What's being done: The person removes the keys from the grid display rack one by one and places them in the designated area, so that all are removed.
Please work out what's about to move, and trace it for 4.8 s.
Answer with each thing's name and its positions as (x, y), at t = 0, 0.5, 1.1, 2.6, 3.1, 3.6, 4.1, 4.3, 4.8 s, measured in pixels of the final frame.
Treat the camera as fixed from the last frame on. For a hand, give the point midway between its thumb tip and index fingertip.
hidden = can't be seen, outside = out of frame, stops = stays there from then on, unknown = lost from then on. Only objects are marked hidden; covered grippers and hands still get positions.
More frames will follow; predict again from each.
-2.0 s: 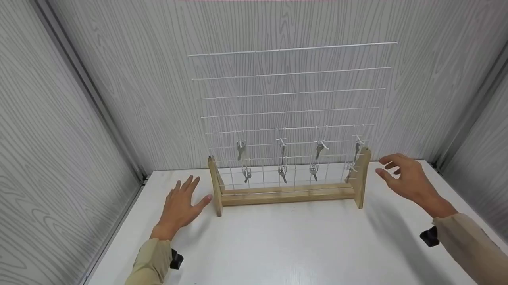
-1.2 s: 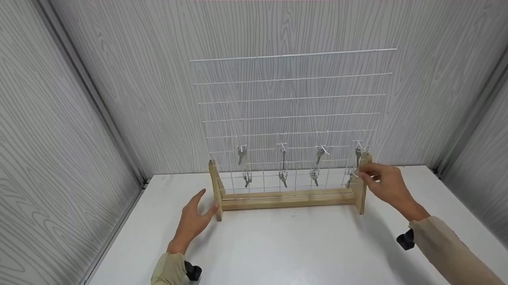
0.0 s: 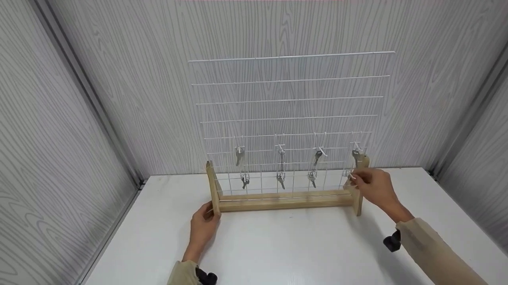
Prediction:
silver key on a ring: (347, 182) (350, 184) (357, 186) (331, 190) (313, 194) (295, 202) (280, 208) (274, 210) (264, 217)
right hand: (348, 172) (350, 172) (356, 176) (330, 179) (311, 182) (293, 189) (278, 195) (271, 197) (262, 204)

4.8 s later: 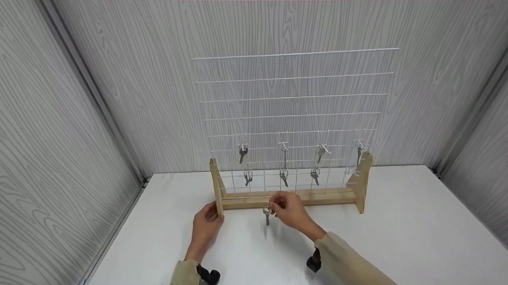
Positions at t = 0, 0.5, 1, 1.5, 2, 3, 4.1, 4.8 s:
silver key on a ring: (267, 214) (257, 222) (255, 228) stops
right hand: (265, 201) (256, 209) (253, 216) (253, 218) (255, 213) (289, 194) (315, 172) (314, 166)

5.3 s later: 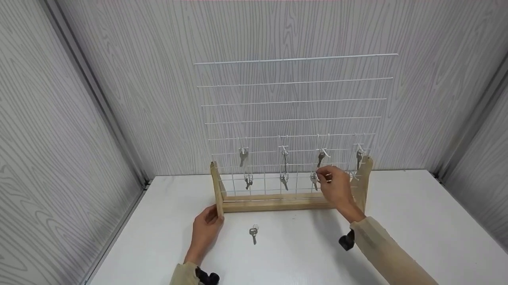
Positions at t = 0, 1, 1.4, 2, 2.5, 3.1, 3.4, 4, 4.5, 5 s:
silver key on a ring: (314, 181) (319, 183) (321, 184) (322, 189) (315, 193) (296, 201) (286, 206) (271, 218) (266, 228) (265, 231)
right hand: (314, 170) (317, 172) (320, 172) (321, 177) (315, 181) (296, 188) (286, 193) (269, 206) (265, 215) (264, 219)

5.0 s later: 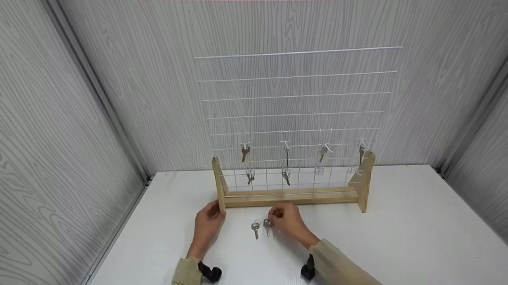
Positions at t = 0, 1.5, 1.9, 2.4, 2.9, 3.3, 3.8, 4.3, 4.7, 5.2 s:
right hand: (266, 214) (266, 211) (275, 194) (284, 174) (283, 168) (284, 168) (285, 170) (286, 172) stops

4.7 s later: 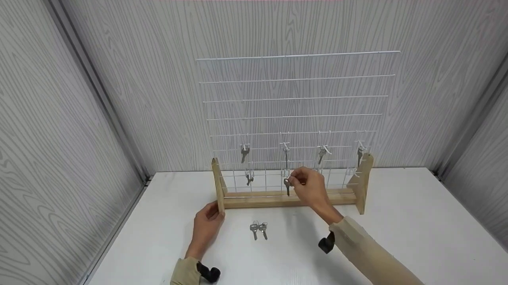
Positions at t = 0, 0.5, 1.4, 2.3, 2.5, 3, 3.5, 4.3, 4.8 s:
silver key on a ring: (287, 185) (289, 186) (287, 197) (276, 216) (274, 219) (272, 226) stops
right hand: (286, 174) (288, 175) (286, 185) (274, 204) (273, 207) (272, 213) (270, 216) (265, 201) (251, 175)

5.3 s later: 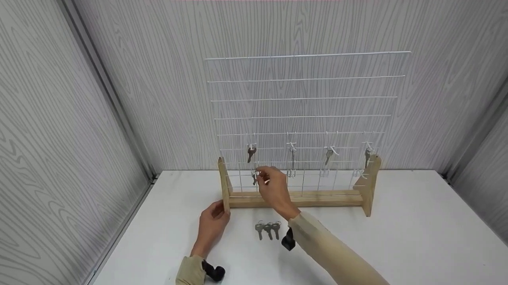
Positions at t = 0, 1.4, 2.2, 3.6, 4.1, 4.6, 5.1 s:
silver key on a ring: (255, 179) (253, 180) (253, 184) (264, 192) (275, 200) (281, 211) (285, 223)
right hand: (253, 169) (252, 171) (253, 172) (262, 182) (272, 187) (276, 197) (280, 209)

